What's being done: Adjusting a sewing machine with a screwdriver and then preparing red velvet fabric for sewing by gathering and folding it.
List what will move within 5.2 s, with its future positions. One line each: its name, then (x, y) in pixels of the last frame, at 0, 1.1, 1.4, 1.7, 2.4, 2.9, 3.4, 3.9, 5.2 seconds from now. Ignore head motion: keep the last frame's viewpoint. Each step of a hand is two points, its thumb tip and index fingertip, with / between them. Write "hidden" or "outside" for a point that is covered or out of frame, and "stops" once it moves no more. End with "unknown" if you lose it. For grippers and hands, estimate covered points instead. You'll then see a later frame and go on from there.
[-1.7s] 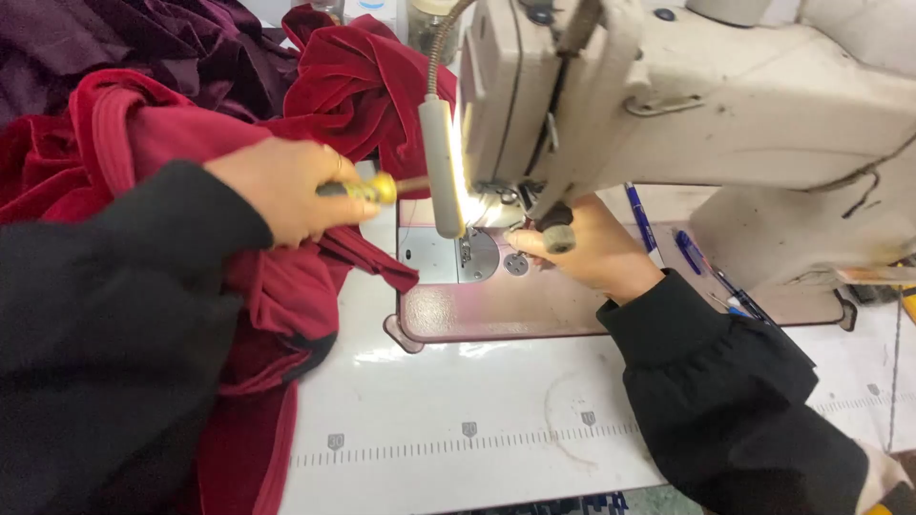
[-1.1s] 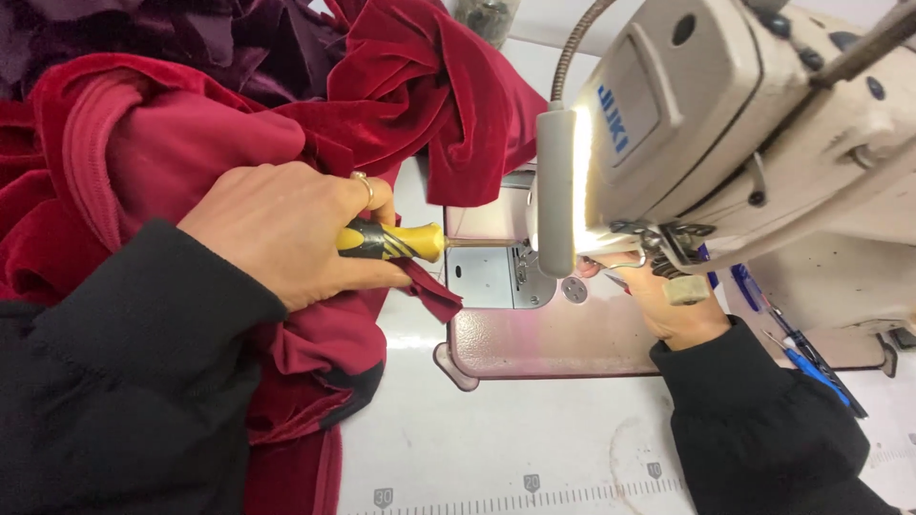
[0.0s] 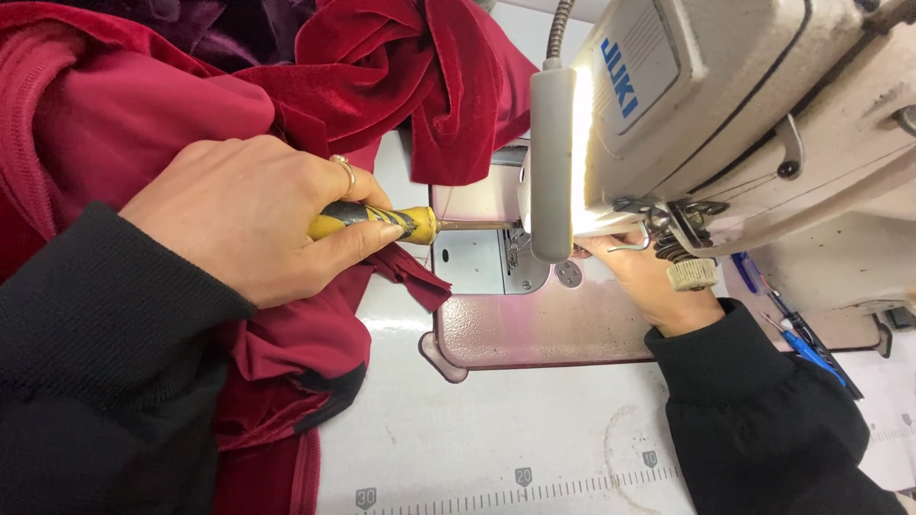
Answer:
wide metal presser foot: (514, 252) (514, 252) (514, 252) (516, 244) (438, 257) stops
left hand: (388, 227)/(380, 218) (382, 250)/(358, 208) (394, 272)/(364, 200) (389, 233)/(371, 208) (381, 270)/(353, 209) (376, 271)/(352, 213) (390, 267)/(363, 210) (395, 259)/(372, 211) (387, 242)/(361, 202)
right hand: (570, 222)/(562, 229) (584, 228)/(593, 260) (576, 230)/(599, 261) (570, 232)/(571, 272) (578, 239)/(586, 269) (539, 219)/(519, 191) (520, 247)/(508, 225) (516, 247)/(510, 216) (517, 241)/(516, 217)

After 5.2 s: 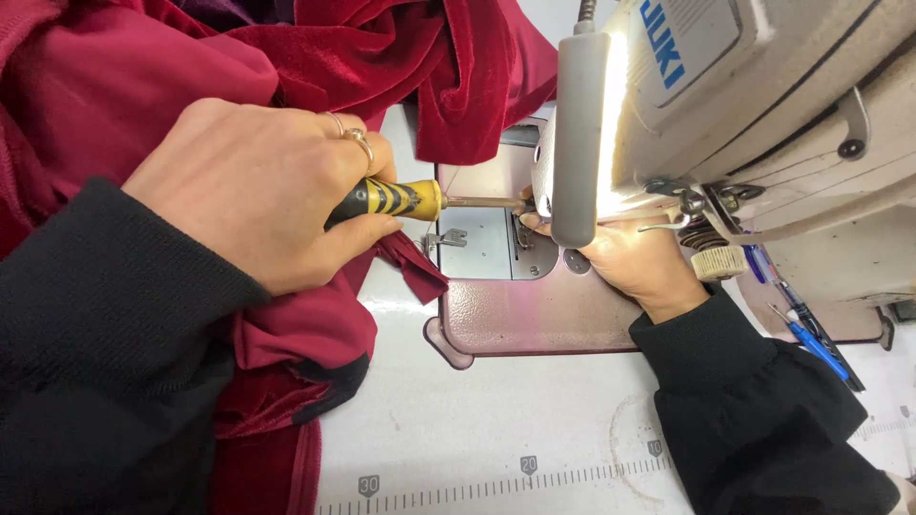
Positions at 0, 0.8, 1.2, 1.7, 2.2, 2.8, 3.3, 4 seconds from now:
yellow and black screwdriver: (421, 200) (422, 188) (420, 187) (419, 188) (419, 188) (421, 182) (415, 181) (406, 172)
left hand: (395, 219)/(367, 177) (378, 203)/(354, 140) (377, 208)/(357, 158) (381, 211)/(364, 167) (370, 224)/(350, 165) (360, 214)/(343, 135) (354, 195)/(339, 139) (360, 198)/(331, 144)

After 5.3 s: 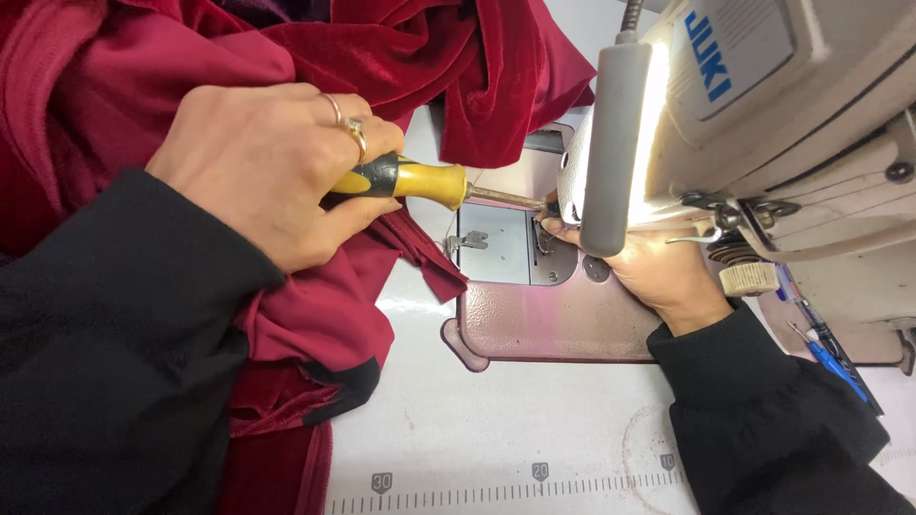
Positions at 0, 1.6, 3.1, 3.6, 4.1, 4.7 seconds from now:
yellow and black screwdriver: (441, 183) outside outside outside outside hidden
right hand: (547, 227)/(547, 197) outside outside outside outside (676, 426)/(653, 401)

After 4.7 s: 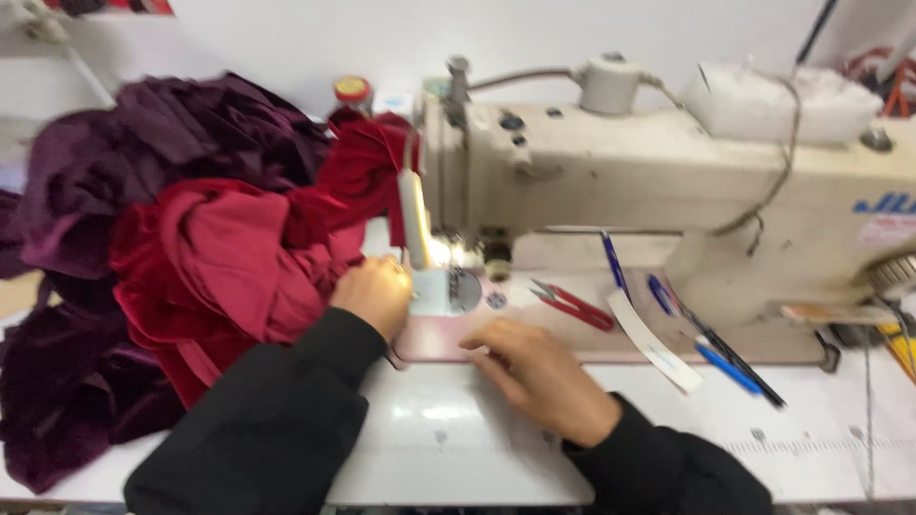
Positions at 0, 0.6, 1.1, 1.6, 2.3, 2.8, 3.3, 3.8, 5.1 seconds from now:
clear jar of metal parts: hidden (414, 97) (443, 108) (413, 71) (397, 382) (407, 394) (419, 399) (393, 474) (450, 425)
cream jar lid with green label: hidden (413, 70) (443, 85) (407, 41) (398, 359) (428, 367) (438, 369) (404, 452) (437, 349)
left hand: (396, 285)/(399, 274) (391, 298)/(393, 311) (455, 114)/(422, 69) (433, 69)/(386, 32) (442, 406)/(371, 322) (428, 418)/(395, 349) (442, 422)/(409, 356) outside/(469, 450) (452, 473)/(478, 391)
right hand: (472, 357)/(466, 348) (426, 336)/(426, 354) unknown

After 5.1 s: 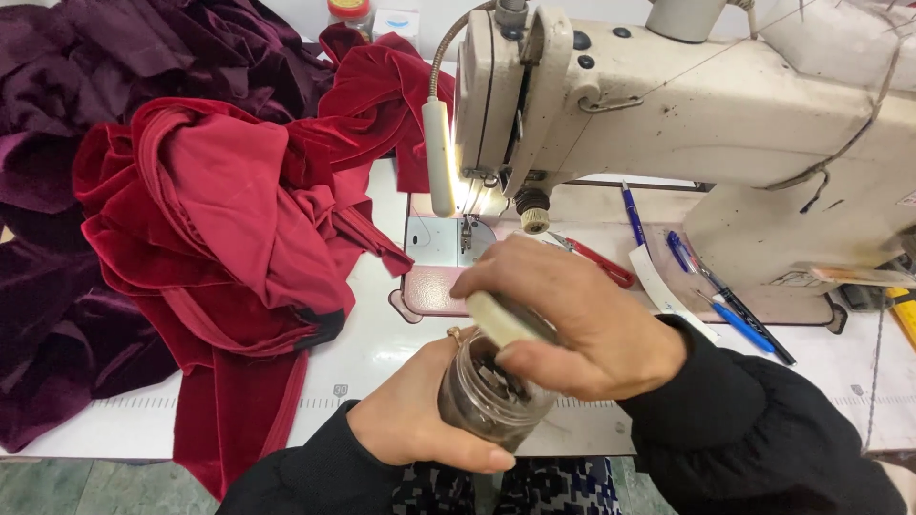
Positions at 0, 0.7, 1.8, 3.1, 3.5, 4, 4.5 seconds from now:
clear jar of metal parts: (494, 396) (455, 366) outside (451, 36) stops
cream jar lid with green label: (511, 323) (474, 344) outside (455, 11) stops
left hand: (512, 454)/(527, 362) (482, 411)/(455, 313) (362, 40)/outside (346, 297)/(351, 295) (441, 357)/(441, 363) (441, 360)/(440, 366) (136, 186)/(131, 181)
right hand: (506, 351)/(458, 299) (456, 341)/(448, 303) (459, 312)/(479, 319) (495, 263)/(482, 257) (497, 256)/(499, 253) (609, 200)/(609, 211) (529, 308)/(531, 333)

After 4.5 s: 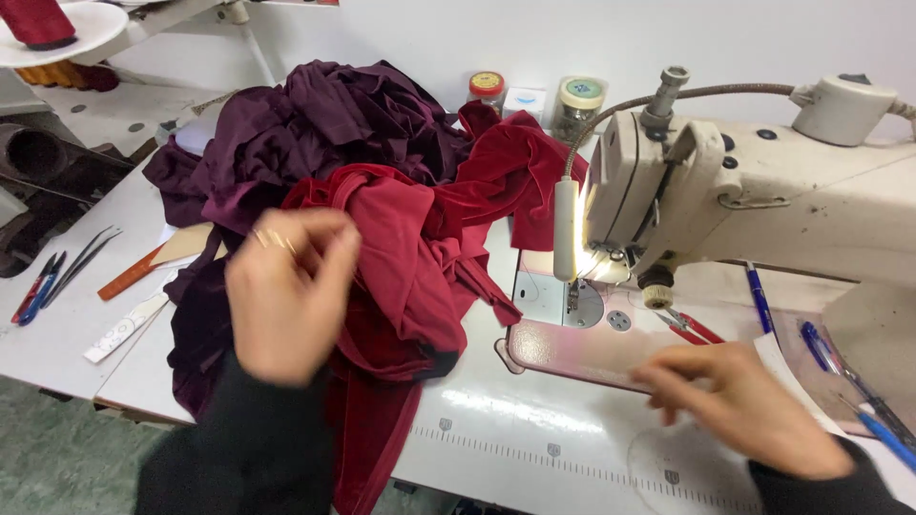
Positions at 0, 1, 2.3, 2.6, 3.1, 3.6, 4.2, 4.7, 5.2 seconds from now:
red velvet garment: (401, 272) (383, 295) (427, 296) (435, 304) (487, 328) (486, 310) (469, 351) (474, 343) (481, 337)
left hand: (348, 234)/(345, 231) (323, 197)/(346, 230) (428, 422)/(422, 371) (425, 379)/(427, 364) (492, 391)/(508, 381) (495, 359)/(494, 348) (517, 461)/(507, 453) (517, 377)/(487, 407) (521, 395)/(520, 393)
right hand: (639, 377)/(638, 403) (502, 395)/(507, 409) (618, 369)/(591, 355) (664, 399)/(644, 355) (627, 427)/(605, 339) (573, 361)/(566, 340) (548, 404)/(537, 423) (527, 394)/(533, 383) (536, 401)/(539, 384)

